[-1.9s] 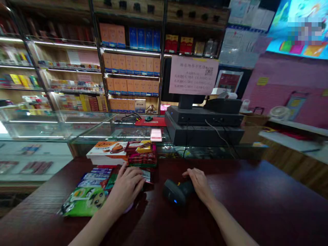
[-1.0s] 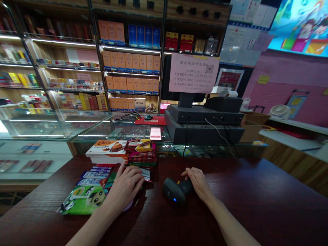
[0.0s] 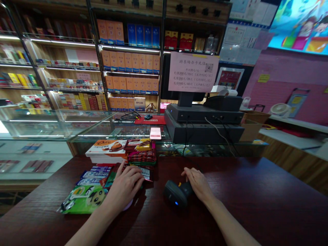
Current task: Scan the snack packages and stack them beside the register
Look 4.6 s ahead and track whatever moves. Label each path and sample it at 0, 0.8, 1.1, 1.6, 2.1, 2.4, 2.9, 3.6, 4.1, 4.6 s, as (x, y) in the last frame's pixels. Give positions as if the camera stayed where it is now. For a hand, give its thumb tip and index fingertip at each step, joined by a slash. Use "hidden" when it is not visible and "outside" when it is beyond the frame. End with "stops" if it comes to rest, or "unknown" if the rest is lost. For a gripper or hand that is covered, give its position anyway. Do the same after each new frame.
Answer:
left hand: (142, 178)/(144, 180) (142, 178)/(143, 180) (141, 177)/(143, 178) (139, 175)/(142, 173) (137, 172)/(141, 168) (136, 170)/(139, 168) (131, 167)/(133, 167) (129, 164)/(131, 164) (134, 150)/(132, 135) (127, 153)/(130, 133)
right hand: (186, 169)/(182, 177) (186, 167)/(183, 176) (186, 166)/(183, 175) (190, 165)/(185, 174) (191, 164)/(185, 173) (191, 164)/(185, 173) (191, 164)/(185, 173) (191, 164)/(185, 173) (190, 162)/(184, 170) (163, 153)/(162, 142)

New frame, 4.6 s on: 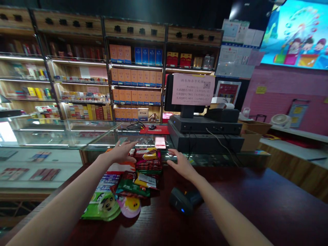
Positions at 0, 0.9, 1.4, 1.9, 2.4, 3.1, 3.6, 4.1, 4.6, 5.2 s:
red and yellow snack packet: (146, 154) (146, 151) (159, 153) (176, 163) (177, 169) (177, 167) (177, 167) (176, 168) (174, 170) (171, 168)
left hand: (135, 161)/(138, 142) (134, 158)/(140, 143) (147, 159)/(150, 142) (160, 171)/(163, 153) (162, 177)/(163, 158) (162, 169)/(162, 161) (163, 171)/(161, 159) (168, 181)/(160, 155) (164, 180)/(165, 161) (161, 177)/(162, 159)
right hand: (169, 161)/(168, 151) (155, 159)/(155, 142) (170, 162)/(171, 142) (187, 173)/(188, 154) (187, 180)/(189, 160) (189, 172)/(187, 163) (188, 169)/(186, 168) (188, 171)/(186, 168) (185, 173)/(183, 169) (186, 174)/(182, 164)

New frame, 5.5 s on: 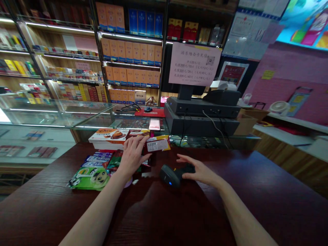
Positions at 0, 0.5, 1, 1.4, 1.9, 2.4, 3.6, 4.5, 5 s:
black handheld barcode scanner: (174, 176) (173, 175) (175, 165) (174, 166) (173, 167) (166, 178) (189, 186) stops
red and yellow snack packet: (158, 143) (153, 142) (154, 144) (154, 144) (153, 144) (155, 144) (173, 156) (177, 149) (198, 154)
left hand: (148, 152)/(149, 137) (145, 151)/(145, 135) (145, 152)/(146, 137) (145, 151)/(146, 136) (145, 152)/(146, 136) (147, 151)/(148, 136) (159, 159)/(167, 147) (163, 158)/(165, 141) (188, 166)/(189, 147)
right hand: (182, 175)/(177, 155) (183, 181)/(171, 166) (181, 172)/(176, 158) (182, 175)/(175, 163) (181, 176)/(175, 164) (173, 186)/(169, 174) (187, 150)/(181, 156) (187, 154)/(187, 148) (205, 167)/(203, 147)

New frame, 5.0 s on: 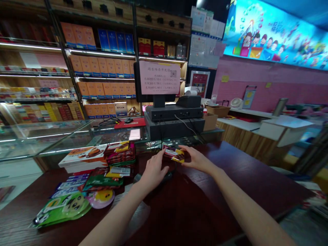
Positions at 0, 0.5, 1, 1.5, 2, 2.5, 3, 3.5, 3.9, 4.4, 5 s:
red and yellow snack packet: (173, 154) (195, 159) (193, 162) stops
left hand: (166, 167)/(166, 150) (199, 172)/(189, 155) (198, 179)/(186, 161) (200, 178)/(185, 161) (193, 177)/(183, 160) (193, 177)/(183, 161) (190, 170)/(183, 154) (160, 158)/(158, 145) (135, 153)/(134, 141) (115, 153)/(113, 140) (108, 154)/(108, 142)
right hand: (183, 164)/(178, 147) (206, 165)/(195, 148) (206, 167)/(192, 151) (204, 168)/(192, 151) (205, 169)/(199, 152) (204, 171)/(201, 156) (203, 167)/(200, 154) (181, 160)/(178, 148) (161, 157)/(158, 146) (140, 153)/(136, 142) (129, 152)/(126, 136)

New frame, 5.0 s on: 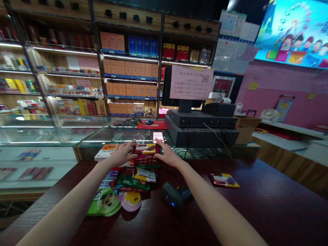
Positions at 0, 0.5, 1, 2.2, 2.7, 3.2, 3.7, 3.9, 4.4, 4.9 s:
black handheld barcode scanner: (175, 195) (175, 195) (175, 195) (175, 195) (175, 195) (175, 195) (175, 195) (175, 195) (176, 195) (175, 181)
red and yellow snack packet: (146, 149) (146, 149) (162, 152) (172, 162) (170, 165) (171, 166) (167, 163) (162, 160) (158, 157) (156, 156)
left hand: (136, 154)/(135, 142) (136, 153)/(136, 141) (151, 157)/(152, 144) (158, 168)/(159, 151) (157, 170)/(159, 154) (158, 174)/(162, 156) (155, 172)/(160, 155) (151, 169)/(155, 152) (147, 166)/(151, 149) (145, 166)/(149, 149)
right hand: (156, 155)/(154, 139) (156, 156)/(155, 138) (173, 162)/(174, 143) (183, 165)/(182, 164) (181, 167)/(179, 165) (182, 167)/(180, 166) (182, 169)/(178, 160) (183, 176)/(179, 163) (185, 207)/(174, 186) (182, 193)/(176, 178)

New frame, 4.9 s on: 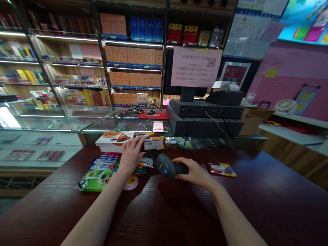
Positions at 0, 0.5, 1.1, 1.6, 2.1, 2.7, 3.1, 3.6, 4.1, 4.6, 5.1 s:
black handheld barcode scanner: (170, 167) (170, 165) (165, 179) (164, 183) (167, 182) stops
red and yellow snack packet: (153, 143) (153, 144) (153, 143) (154, 143) (166, 150) (171, 155) (171, 154) (169, 150) (169, 149) (168, 154) (169, 154)
left hand: (143, 152)/(146, 136) (144, 152)/(145, 137) (143, 151)/(145, 136) (145, 151)/(146, 136) (153, 156)/(158, 142) (157, 159)/(165, 147) (157, 158)/(164, 144) (156, 151)/(153, 141) (156, 152)/(153, 140) (153, 160)/(156, 143) (156, 161)/(157, 144)
right hand: (176, 178)/(172, 164) (176, 175)/(172, 163) (173, 190)/(166, 173) (173, 195)/(166, 177) (182, 151)/(178, 153) (184, 150)/(181, 155) (184, 150)/(182, 155) (182, 151)/(183, 149) (179, 160)/(181, 146) (179, 165)/(179, 147) (182, 163)/(180, 146)

